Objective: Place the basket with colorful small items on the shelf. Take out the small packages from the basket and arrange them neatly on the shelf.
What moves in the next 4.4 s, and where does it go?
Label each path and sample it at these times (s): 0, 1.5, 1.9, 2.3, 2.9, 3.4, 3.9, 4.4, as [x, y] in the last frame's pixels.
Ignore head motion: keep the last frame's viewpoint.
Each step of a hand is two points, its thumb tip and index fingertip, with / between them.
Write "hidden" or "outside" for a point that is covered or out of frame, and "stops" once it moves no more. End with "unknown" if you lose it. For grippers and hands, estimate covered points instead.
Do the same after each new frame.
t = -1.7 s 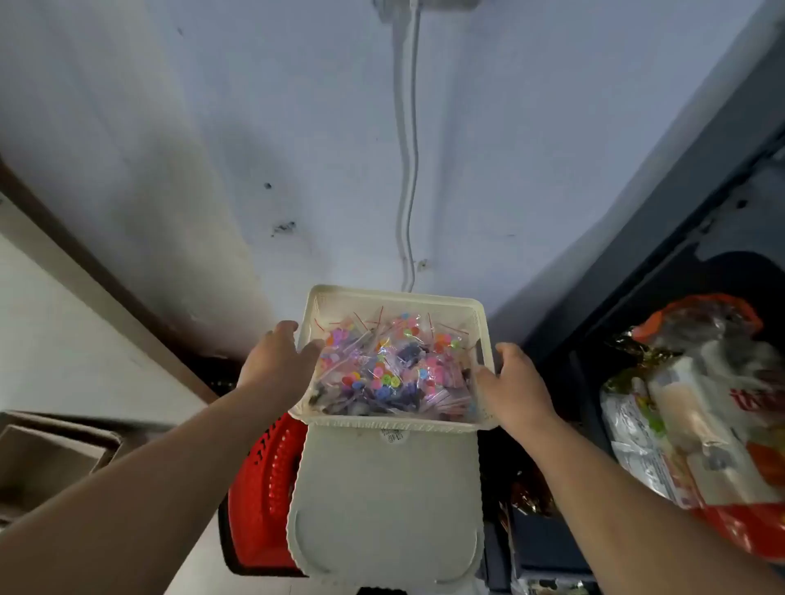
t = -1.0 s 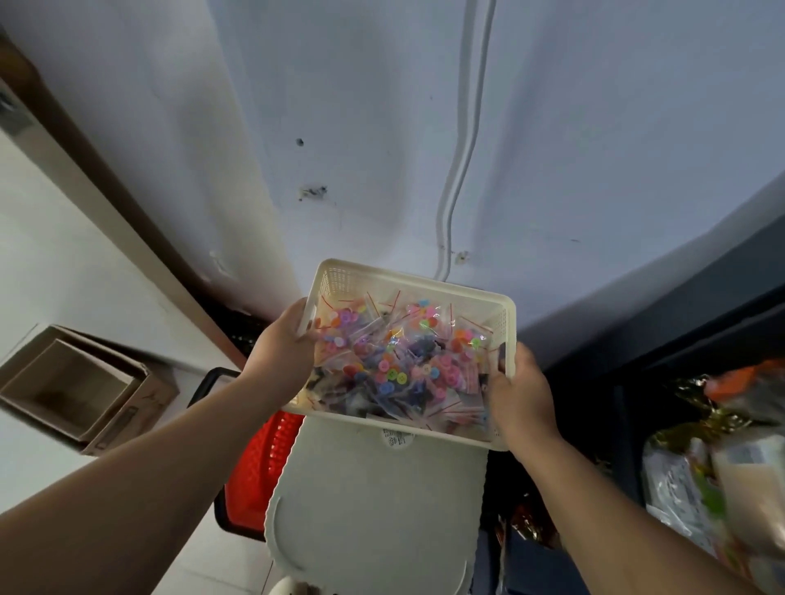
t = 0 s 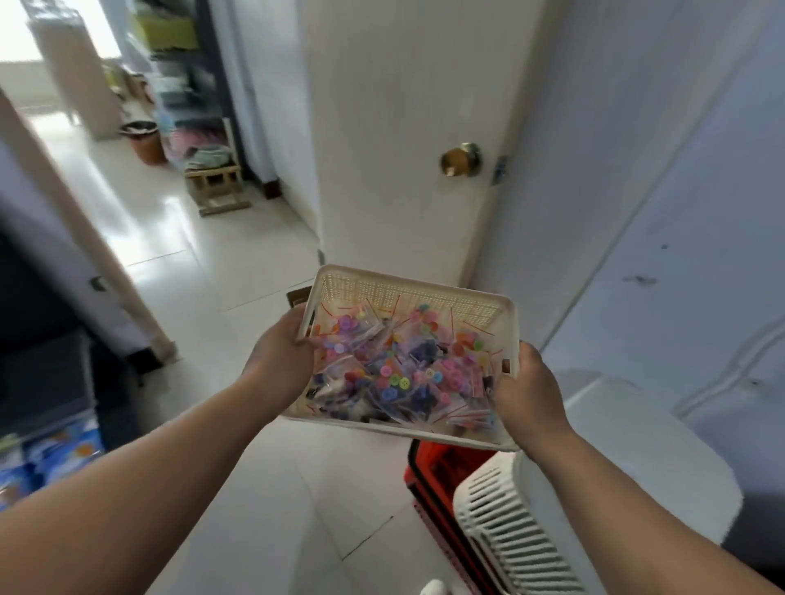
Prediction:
right hand: [497, 367]/[494, 349] outside unknown

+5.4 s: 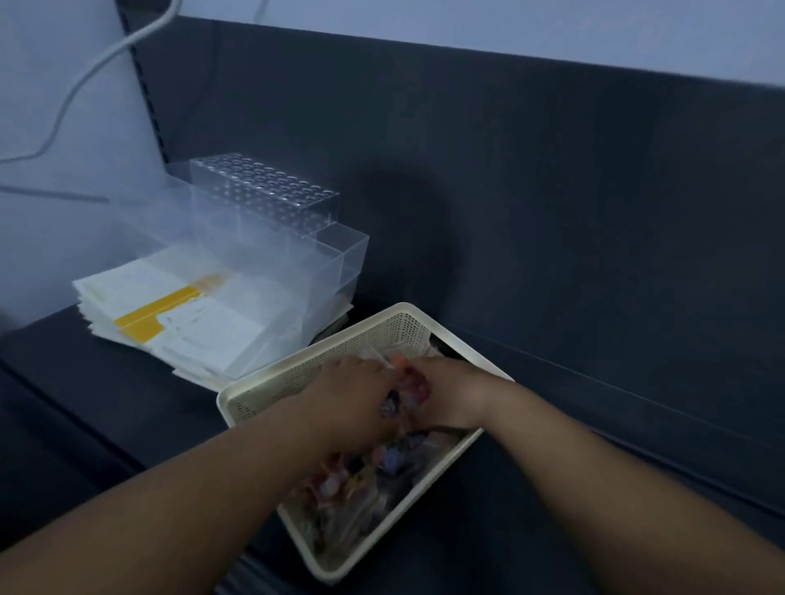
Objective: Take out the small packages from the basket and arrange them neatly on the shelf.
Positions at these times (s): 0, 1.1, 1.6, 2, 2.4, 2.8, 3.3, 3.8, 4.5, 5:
packet of pink and yellow buttons: hidden [455, 346] [489, 338] [593, 397] [665, 468] [626, 495] [608, 490] [599, 468] hidden hidden
packet of pink, red and blue buttons: hidden [444, 385] [466, 371] [526, 393] [623, 459] [590, 496] [571, 488] [574, 466] [679, 490] [667, 518]
packet of pink and green buttons: hidden hidden [437, 396] [490, 418] [591, 485] [570, 525] [551, 514] [554, 489] [606, 481] [598, 484]
left hand: [405, 421]/[401, 384] [419, 389]/[441, 369] [463, 369]/[461, 361] [508, 390]/[513, 385] [599, 450]/[617, 441] [576, 492]/[584, 482] [549, 481]/[562, 473] [554, 456]/[562, 446] [585, 469]/[605, 459] [572, 467]/[593, 460]
right hand: [389, 428]/[398, 398] [434, 354]/[440, 350] [471, 332]/[473, 341] [560, 386]/[593, 393] [638, 480]/[616, 421] [632, 494]/[625, 468] [619, 522]/[594, 473] [598, 499]/[578, 450] [679, 503]/[691, 486] [701, 512]/[679, 493]

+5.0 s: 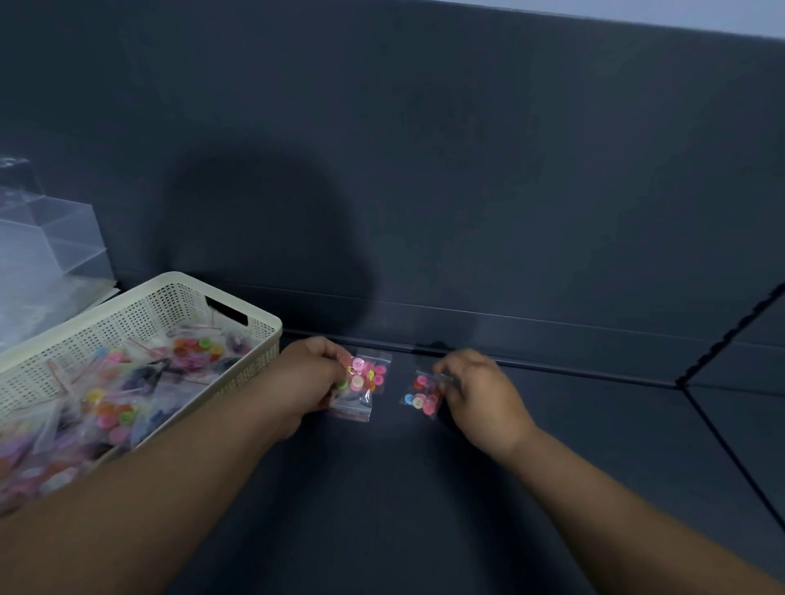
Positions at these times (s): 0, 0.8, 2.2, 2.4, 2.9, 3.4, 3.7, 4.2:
packet of pink, red and blue buttons: [424, 394] [412, 383] [419, 375] [416, 374] [418, 372] hidden hidden hidden
packet of pink and green buttons: [361, 385] [371, 374] [458, 382] [457, 381] [452, 380] hidden hidden hidden
left hand: [341, 378]/[352, 366] [356, 366]/[362, 353] [433, 431]/[427, 373] [436, 431]/[426, 373] [436, 424]/[428, 363] [262, 332]/[253, 271] [78, 357]/[67, 303] [43, 374]/[59, 323]
right hand: [445, 380]/[433, 371] [428, 378]/[411, 362] [442, 429]/[450, 376] [442, 436]/[446, 376] [442, 430]/[439, 371] [301, 354]/[300, 311] [155, 371]/[150, 329] [183, 365]/[154, 346]

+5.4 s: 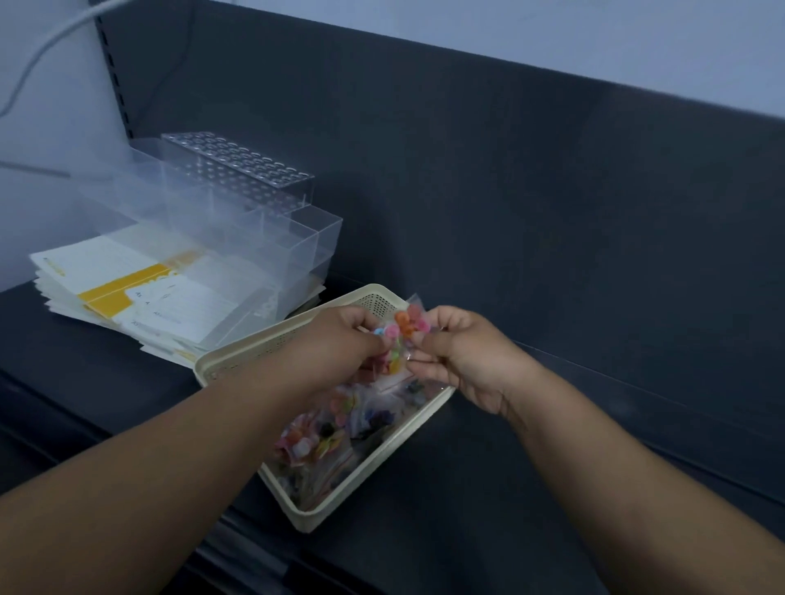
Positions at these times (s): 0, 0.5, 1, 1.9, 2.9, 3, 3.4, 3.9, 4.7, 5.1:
packet of orange and green buttons: [412, 321] [561, 384] [723, 495] [677, 488] [726, 504] [722, 504] [695, 493] [696, 493] hidden hidden
packet of pink, yellow, green and blue buttons: [389, 351] [516, 409] [631, 473] [641, 471] [784, 533] [772, 535] [756, 526] [739, 511] stops
left hand: [392, 341]/[389, 341] [509, 398]/[524, 388] [624, 455]/[635, 453] [636, 453]/[643, 451] [733, 509]/[726, 501] [730, 519]/[718, 508] [709, 539]/[705, 488] [707, 537]/[708, 489] [570, 414]/[554, 349] [375, 359]/[371, 307]
right hand: [406, 339]/[411, 334] [556, 386]/[568, 389] [729, 508]/[732, 512] [689, 497]/[673, 488] outside outside/[775, 514] [763, 539]/[736, 519] [748, 539]/[716, 500] [585, 425]/[572, 378] [423, 374]/[416, 334]

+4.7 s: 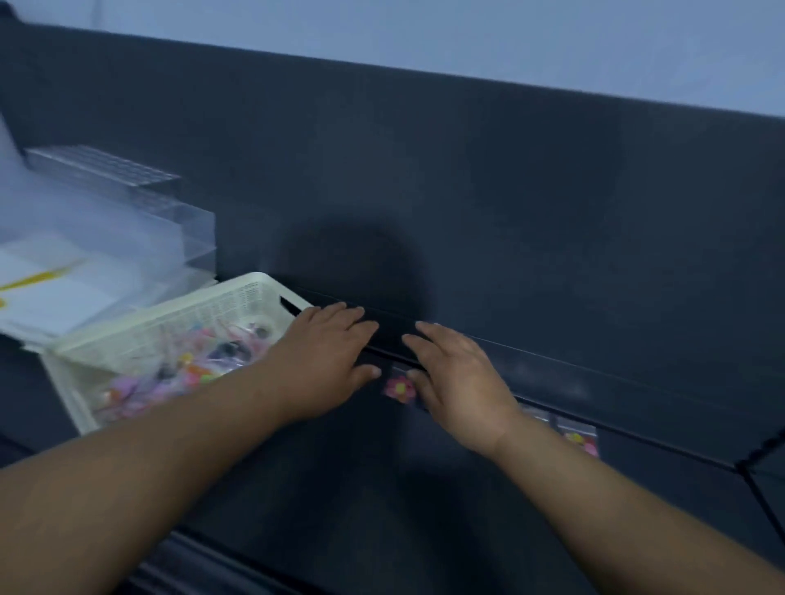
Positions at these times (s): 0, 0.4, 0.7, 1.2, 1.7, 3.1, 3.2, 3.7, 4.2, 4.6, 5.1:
packet of white, purple and yellow buttons: hidden hidden hidden hidden hidden [211, 329] [214, 330] [227, 324] [337, 318] [474, 363] [591, 451]
packet of orange and pink buttons: hidden hidden hidden hidden hidden [188, 314] [185, 318] [186, 307] [289, 328] [448, 389] [557, 448]
left hand: [386, 360]/[383, 307] [211, 328]/[218, 284] [162, 334]/[170, 307] [167, 337]/[179, 305] [171, 309]/[181, 280] [193, 321]/[202, 297] [186, 321]/[176, 315] [184, 297]/[182, 299] [279, 315]/[300, 298] [460, 364]/[462, 370] [568, 423]/[565, 424]
right hand: [409, 370]/[405, 332] [263, 339]/[266, 306] [231, 337]/[235, 313] [244, 346]/[226, 336] [217, 335]/[205, 325] [173, 307]/[179, 307] [173, 293]/[180, 309] [228, 318]/[209, 302] [337, 303]/[353, 296] [474, 340]/[497, 355] [581, 445]/[570, 419]

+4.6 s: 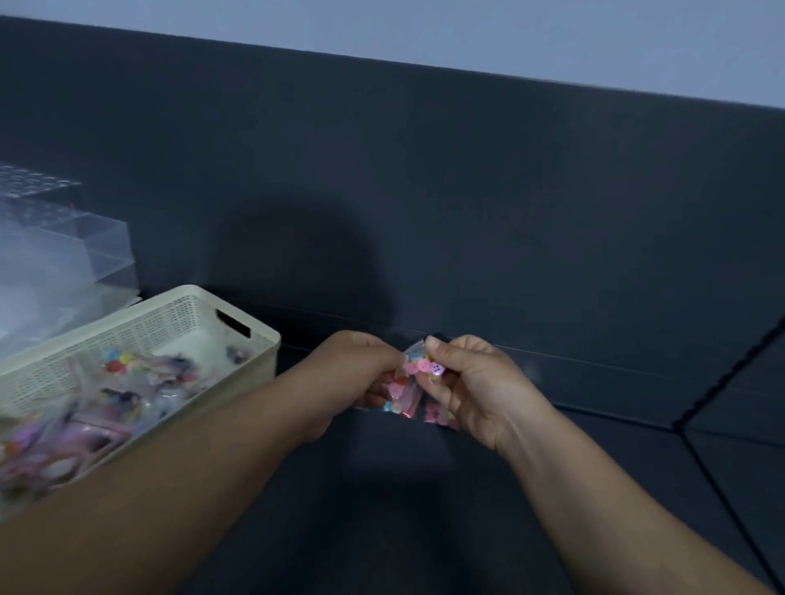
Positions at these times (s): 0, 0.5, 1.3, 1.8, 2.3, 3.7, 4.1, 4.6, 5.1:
packet of white, purple and yellow buttons: [423, 363] [543, 438] [608, 455] [601, 467] [576, 437] [599, 441] [591, 439] [594, 438] hidden
packet of orange and pink buttons: [397, 394] [525, 443] [566, 467] [558, 449] [532, 435] [651, 456] stops
left hand: [408, 367]/[411, 372] [519, 412]/[516, 415] [538, 435]/[562, 440] [518, 422]/[549, 420] [502, 418]/[518, 390] [598, 475]/[593, 422] [617, 502]/[603, 440] [623, 504]/[610, 438] [528, 450]/[514, 390]
right hand: [421, 339]/[445, 353] [533, 434]/[521, 409] [607, 450]/[605, 434] [609, 473]/[601, 470] [579, 454]/[565, 422] [667, 446]/[660, 412] [617, 481]/[625, 438] [615, 479]/[621, 438] [558, 446]/[556, 403]

